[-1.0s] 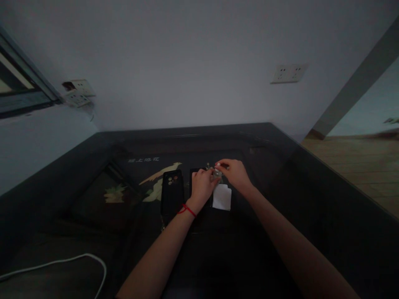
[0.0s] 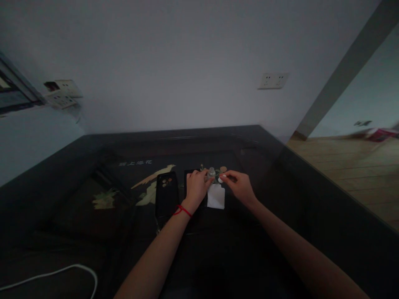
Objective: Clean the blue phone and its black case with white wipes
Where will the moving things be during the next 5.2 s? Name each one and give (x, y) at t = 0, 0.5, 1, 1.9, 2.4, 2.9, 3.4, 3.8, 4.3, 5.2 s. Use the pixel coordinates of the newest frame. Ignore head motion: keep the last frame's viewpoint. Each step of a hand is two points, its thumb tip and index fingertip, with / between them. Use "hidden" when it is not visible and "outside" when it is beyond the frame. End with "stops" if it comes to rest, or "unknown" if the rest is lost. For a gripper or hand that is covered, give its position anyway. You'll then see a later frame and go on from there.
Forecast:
black phone case: (167, 195) (167, 195) (167, 195) (167, 195) (168, 192) (163, 199) (193, 228) (191, 237) stops
white wipe: (216, 197) (216, 197) (216, 197) (214, 198) (210, 198) (229, 197) (198, 237) (197, 248) (201, 243) (199, 245)
small white bottle cap: (221, 179) (220, 155) (211, 167) stops
left hand: (212, 179)/(210, 174) (213, 178)/(210, 173) (212, 178)/(209, 175) (202, 175)/(194, 160) (162, 196)/(156, 189) (152, 196)/(156, 190) (180, 226)/(185, 209) (183, 229)/(185, 215) stops
right hand: (221, 176)/(220, 178) (223, 152)/(220, 151) (211, 167)/(208, 166) (209, 198)/(219, 198) (211, 196)/(213, 187) (234, 193)/(234, 181) (207, 249)/(190, 244) (207, 256)/(190, 247) (211, 252)/(197, 244) (212, 256)/(198, 245)

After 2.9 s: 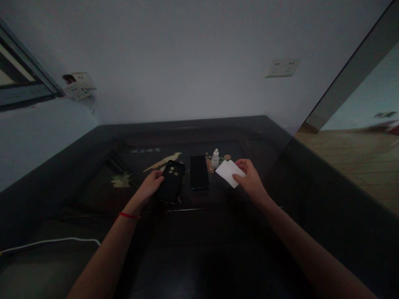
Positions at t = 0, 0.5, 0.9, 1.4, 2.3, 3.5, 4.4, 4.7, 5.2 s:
black phone case: (171, 181) (198, 203) (196, 208) (195, 209) (196, 209) (198, 206) (198, 209) stops
white wipe: (229, 173) (202, 204) (203, 219) (207, 216) (205, 216) (221, 174) (201, 181) stops
left hand: (162, 177)/(166, 173) (187, 200)/(191, 188) (189, 202)/(191, 194) (189, 201)/(191, 194) (190, 202)/(191, 193) (191, 199)/(191, 189) (188, 198)/(192, 189) stops
right hand: (235, 175)/(236, 165) (210, 215)/(195, 210) (209, 222)/(196, 215) (213, 219)/(201, 213) (214, 220)/(202, 212) (220, 174)/(216, 173) (205, 186)/(196, 181) (204, 184)/(195, 176) (204, 189)/(194, 181)

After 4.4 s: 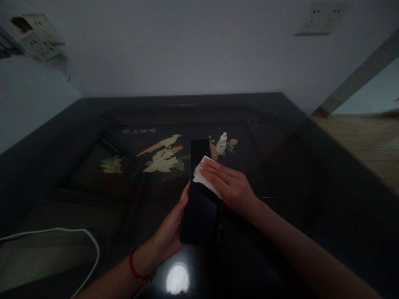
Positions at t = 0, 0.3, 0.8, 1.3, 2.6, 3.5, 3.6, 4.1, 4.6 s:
black phone case: (202, 206) (202, 209) (201, 208) (197, 196) (200, 203) (208, 217) (208, 216) (210, 212) (205, 210)
white wipe: (206, 175) (206, 171) (206, 173) (196, 205) (201, 205) (213, 182) (216, 177) (211, 189) (206, 193)
left hand: (190, 194)/(194, 181) (190, 196)/(194, 182) (189, 195)/(195, 182) (183, 187)/(191, 179) (187, 190)/(194, 178) (196, 202)/(202, 187) (196, 203)/(202, 186) (197, 206)/(198, 188) (191, 202)/(193, 185)
right hand: (212, 181)/(200, 174) (211, 180)/(199, 169) (211, 185)/(198, 175) (202, 212)/(198, 210) (207, 205)/(203, 205) (213, 181)/(205, 178) (214, 178)/(208, 177) (206, 188)/(202, 185) (202, 191)/(196, 189)

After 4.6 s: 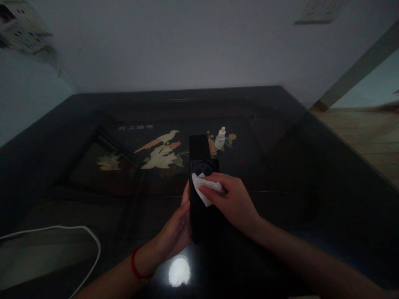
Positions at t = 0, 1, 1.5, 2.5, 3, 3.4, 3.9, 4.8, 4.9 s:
black phone case: (204, 204) (189, 183) (186, 182) (193, 192) (195, 197) stops
white wipe: (205, 188) (195, 223) (192, 227) (217, 168) (209, 167) (215, 169) (215, 168) (216, 192) (219, 209)
left hand: (189, 197)/(191, 181) (173, 183)/(181, 170) (171, 181)/(175, 168) (183, 185)/(188, 175) (186, 187)/(194, 178) (182, 185)/(188, 173) (184, 187)/(191, 175) (185, 187)/(185, 169) (185, 188)/(186, 168)
right hand: (201, 186)/(195, 184) (194, 221)/(179, 214) (190, 229)/(178, 228) (221, 173)/(208, 169) (211, 168)/(203, 163) (219, 170)/(208, 164) (221, 173)/(208, 166) (220, 191)/(208, 189) (221, 205)/(209, 206)

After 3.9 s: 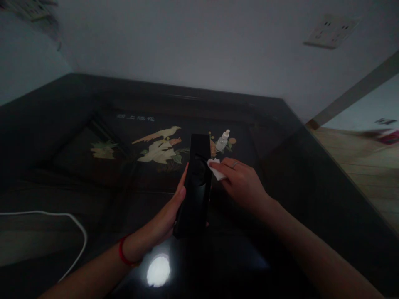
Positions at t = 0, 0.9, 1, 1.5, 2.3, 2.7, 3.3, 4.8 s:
black phone case: (194, 195) (193, 194) (193, 195) (194, 195) (195, 196) (197, 203) stops
white wipe: (216, 169) (215, 193) (216, 211) (217, 200) (220, 181) (205, 186) (204, 186) (212, 193)
left hand: (185, 185)/(190, 173) (186, 185)/(185, 166) (186, 185)/(187, 166) (185, 186)/(187, 166) (184, 190)/(185, 169) (180, 198)/(185, 173) (181, 198)/(187, 173) (179, 195)/(185, 181)
right hand: (222, 175)/(209, 167) (219, 193)/(206, 189) (219, 207)/(207, 206) (218, 208)/(208, 205) (220, 180)/(210, 177) (203, 182)/(196, 184) (202, 187)/(189, 182) (217, 195)/(197, 189)

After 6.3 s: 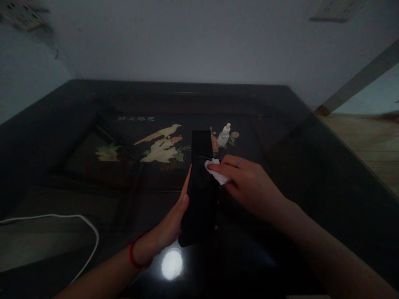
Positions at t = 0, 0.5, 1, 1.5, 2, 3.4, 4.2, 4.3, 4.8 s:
white wipe: (217, 172) (215, 178) (207, 173) (192, 224) (189, 243) (207, 189) (221, 170) (218, 170) (197, 212)
left hand: (187, 191)/(191, 173) (184, 187)/(210, 190) (187, 186)/(218, 201) unknown
right hand: (222, 174)/(207, 168) (218, 182)/(199, 179) (209, 175)/(198, 167) (195, 217)/(187, 210) (193, 230)/(182, 223) (206, 190)/(197, 186) (221, 169)/(213, 164) (221, 168)/(213, 163) (198, 209)/(190, 205)

